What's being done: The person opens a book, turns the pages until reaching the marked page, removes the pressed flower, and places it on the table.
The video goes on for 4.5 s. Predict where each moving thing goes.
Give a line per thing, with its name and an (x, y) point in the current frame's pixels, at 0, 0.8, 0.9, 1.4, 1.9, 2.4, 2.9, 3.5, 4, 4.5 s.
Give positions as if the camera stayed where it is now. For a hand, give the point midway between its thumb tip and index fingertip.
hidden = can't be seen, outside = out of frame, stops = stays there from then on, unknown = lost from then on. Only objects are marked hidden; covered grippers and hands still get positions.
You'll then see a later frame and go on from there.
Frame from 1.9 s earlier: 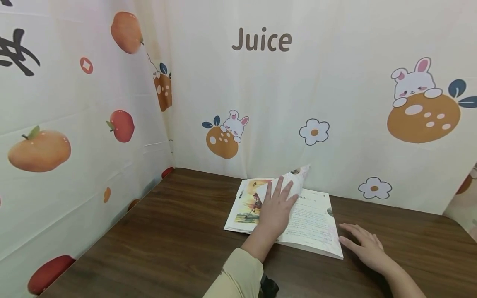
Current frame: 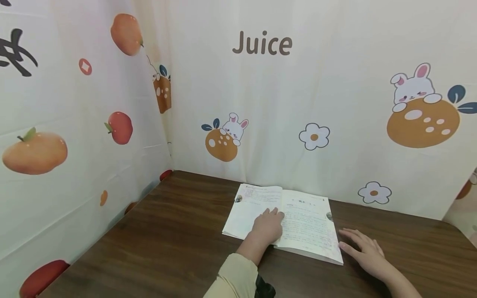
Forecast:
left hand: (281, 221) (292, 227) (292, 226) (289, 221) (291, 220) (309, 247) (308, 245) (309, 245) (311, 235) (311, 228)

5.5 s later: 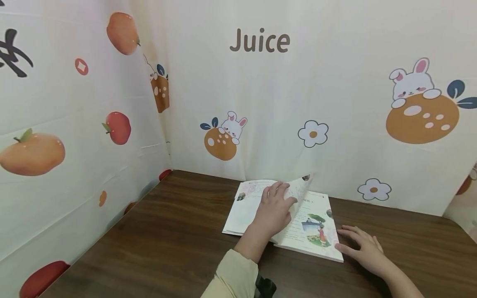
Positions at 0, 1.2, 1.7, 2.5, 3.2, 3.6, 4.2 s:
left hand: (293, 208) (284, 214) (283, 227) (298, 233) (300, 234) (308, 240) (308, 238)

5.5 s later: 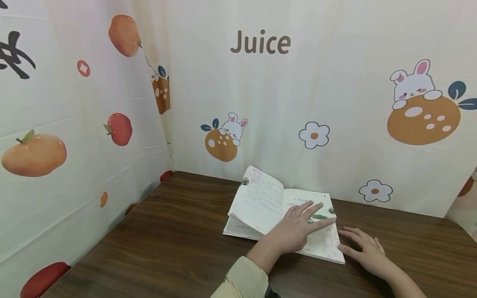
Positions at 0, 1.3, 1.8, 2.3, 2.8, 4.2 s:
left hand: (320, 229) (303, 226) (299, 221) (292, 224) (283, 220) (296, 230)

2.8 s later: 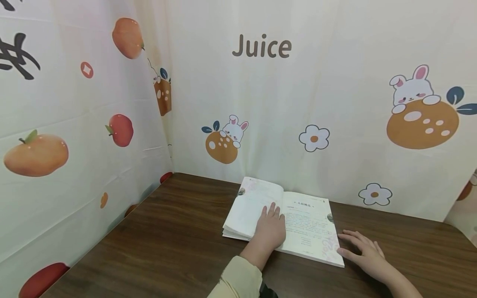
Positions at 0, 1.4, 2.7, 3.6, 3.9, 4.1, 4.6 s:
left hand: (283, 222) (295, 232) (304, 231) (313, 246) (314, 239) (315, 235) (313, 230)

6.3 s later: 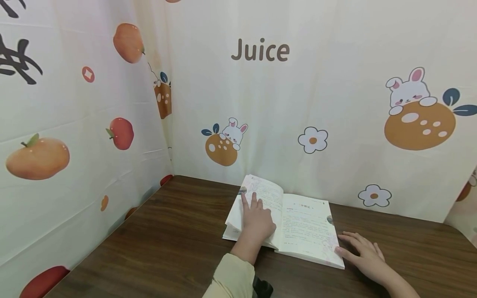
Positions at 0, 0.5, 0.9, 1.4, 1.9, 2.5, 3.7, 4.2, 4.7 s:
left hand: (271, 221) (271, 228) (274, 223) (284, 225) (299, 236) (302, 241) (300, 221) (299, 216) (296, 228)

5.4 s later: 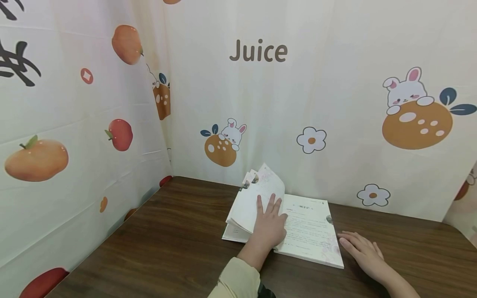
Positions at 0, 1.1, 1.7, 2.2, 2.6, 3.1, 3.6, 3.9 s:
left hand: (285, 223) (289, 227) (296, 234) (297, 233) (306, 238) (312, 239) (301, 225) (299, 227)

